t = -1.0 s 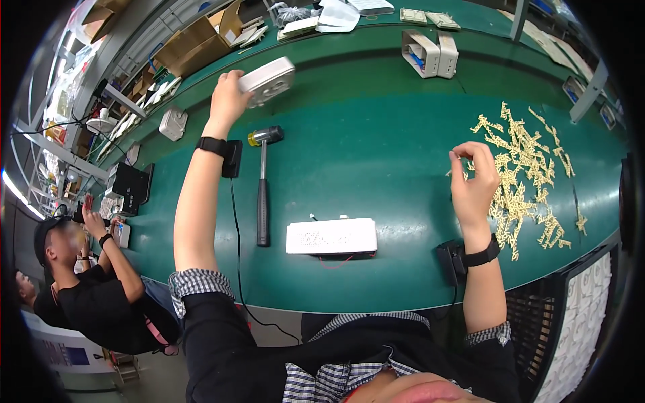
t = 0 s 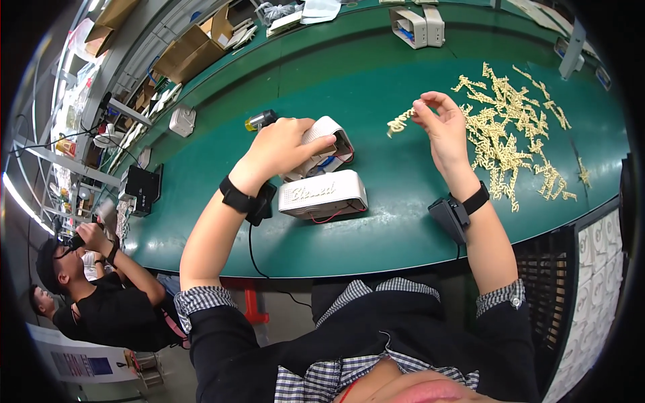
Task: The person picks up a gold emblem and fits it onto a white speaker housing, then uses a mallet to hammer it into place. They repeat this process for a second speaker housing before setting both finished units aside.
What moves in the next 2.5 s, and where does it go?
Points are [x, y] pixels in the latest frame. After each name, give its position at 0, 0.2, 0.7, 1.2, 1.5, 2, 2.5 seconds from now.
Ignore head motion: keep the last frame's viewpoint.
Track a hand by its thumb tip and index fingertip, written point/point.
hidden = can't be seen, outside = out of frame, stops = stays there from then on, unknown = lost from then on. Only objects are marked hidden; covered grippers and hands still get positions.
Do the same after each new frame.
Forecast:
gold script emblem: [401, 121] [388, 124] [379, 130] [376, 134] [362, 138] [367, 133] [401, 113]
left hand: [329, 145]/[315, 134] [360, 131]/[345, 115] [362, 136]/[362, 130] [353, 147]/[353, 139] [351, 141]/[347, 135] [358, 164]/[369, 158] [294, 146]/[296, 140]
right hand: [417, 102]/[420, 95] [408, 109]/[412, 103] [390, 133]/[394, 124] [390, 140]/[391, 134] [388, 145]/[388, 137] [383, 139]/[383, 130] [399, 114]/[393, 119]

